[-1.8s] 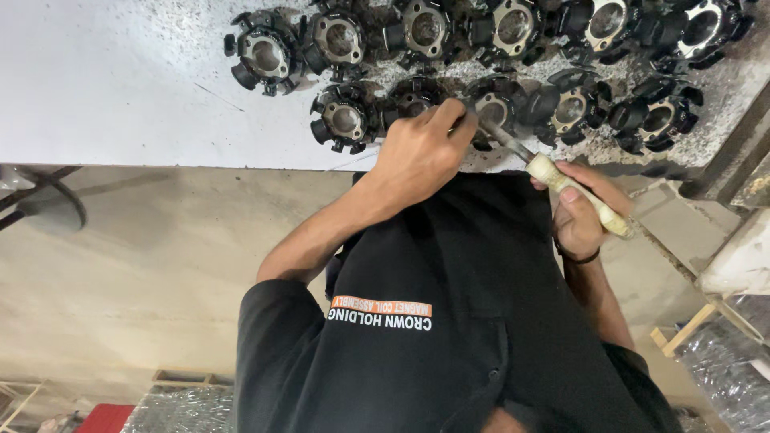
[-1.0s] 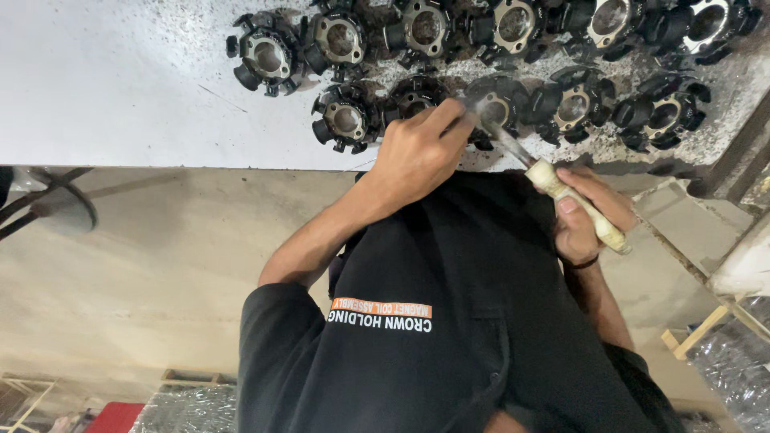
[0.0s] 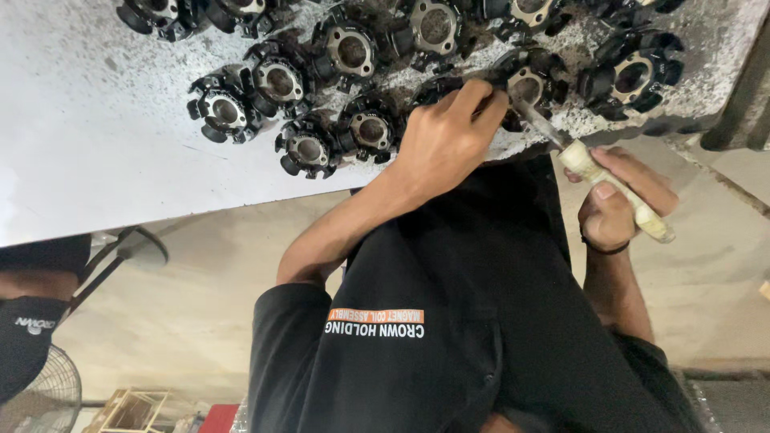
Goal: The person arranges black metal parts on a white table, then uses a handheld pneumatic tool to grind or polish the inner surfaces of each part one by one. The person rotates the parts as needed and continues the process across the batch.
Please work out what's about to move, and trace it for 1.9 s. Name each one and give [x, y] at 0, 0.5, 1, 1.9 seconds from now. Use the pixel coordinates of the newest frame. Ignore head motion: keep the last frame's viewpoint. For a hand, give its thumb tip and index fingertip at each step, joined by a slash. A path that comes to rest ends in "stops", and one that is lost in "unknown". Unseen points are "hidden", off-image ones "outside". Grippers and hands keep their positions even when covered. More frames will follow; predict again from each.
cream-handled soldering iron: [590, 171] [584, 173] [580, 179] [612, 79]
left hand: [483, 121]/[500, 94] [485, 115]/[498, 95] [494, 113]/[504, 88] [486, 32]/outside
right hand: [603, 185]/[605, 153] [606, 188]/[624, 165] [593, 192]/[599, 163] [632, 91]/[622, 62]

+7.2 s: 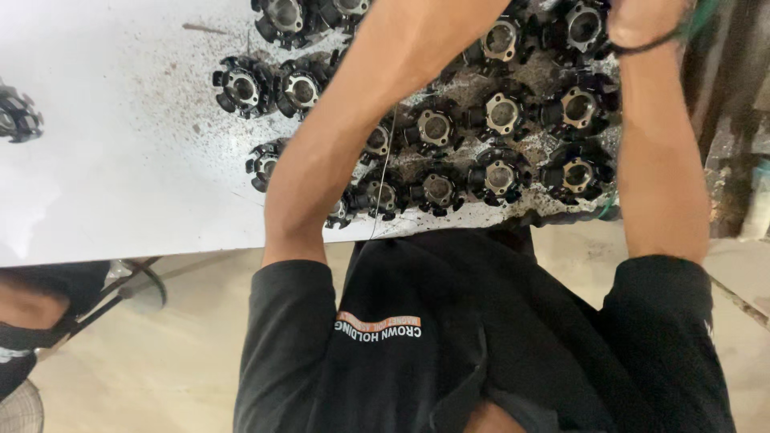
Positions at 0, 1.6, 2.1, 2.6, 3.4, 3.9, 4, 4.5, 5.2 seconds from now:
cream-handled soldering iron: hidden hidden hidden [739, 120] outside stops
soldering iron with long blue handle: hidden hidden hidden hidden outside outside outside outside [682, 250]
thin solder wire: hidden hidden hidden hidden [523, 230] [587, 248] [604, 260] [589, 259] [632, 268]

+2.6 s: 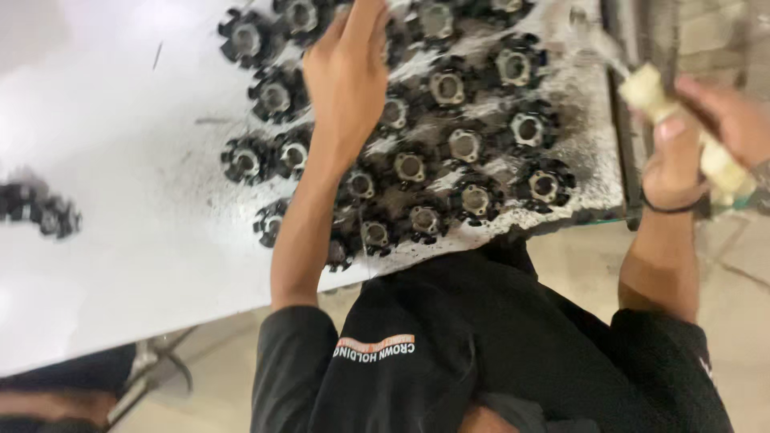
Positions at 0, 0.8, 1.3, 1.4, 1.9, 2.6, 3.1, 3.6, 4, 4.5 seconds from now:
cream-handled soldering iron: [668, 118] [764, 159] [764, 159] [764, 159] [764, 159] [764, 159] [764, 159] hidden hidden hidden
soldering iron with cream grip and short blue end: hidden hidden outside [764, 254] outside outside hidden hidden hidden hidden
soldering iron with long blue handle: hidden outside outside outside outside [649, 237] [638, 210] [638, 258] [641, 248] [644, 246]
thin solder wire: hidden [505, 244] [569, 252] [587, 261] [574, 262] [620, 265] [568, 229] [524, 197] hidden hidden
left hand: [382, 19]/outside [487, 242]/[511, 240] [556, 249]/[568, 244] [573, 260]/[586, 255] [563, 262]/[575, 256] [609, 262]/[621, 254] [557, 224]/[569, 219] [503, 212]/[520, 194] [514, 215]/[524, 201] [514, 214]/[525, 200]
right hand: [676, 118]/[694, 87] outside [737, 266]/outside [717, 268]/[752, 276] outside [617, 243]/[644, 243] [663, 245]/[628, 187] [609, 272]/[607, 255] [609, 264]/[612, 247] [617, 258]/[610, 246]

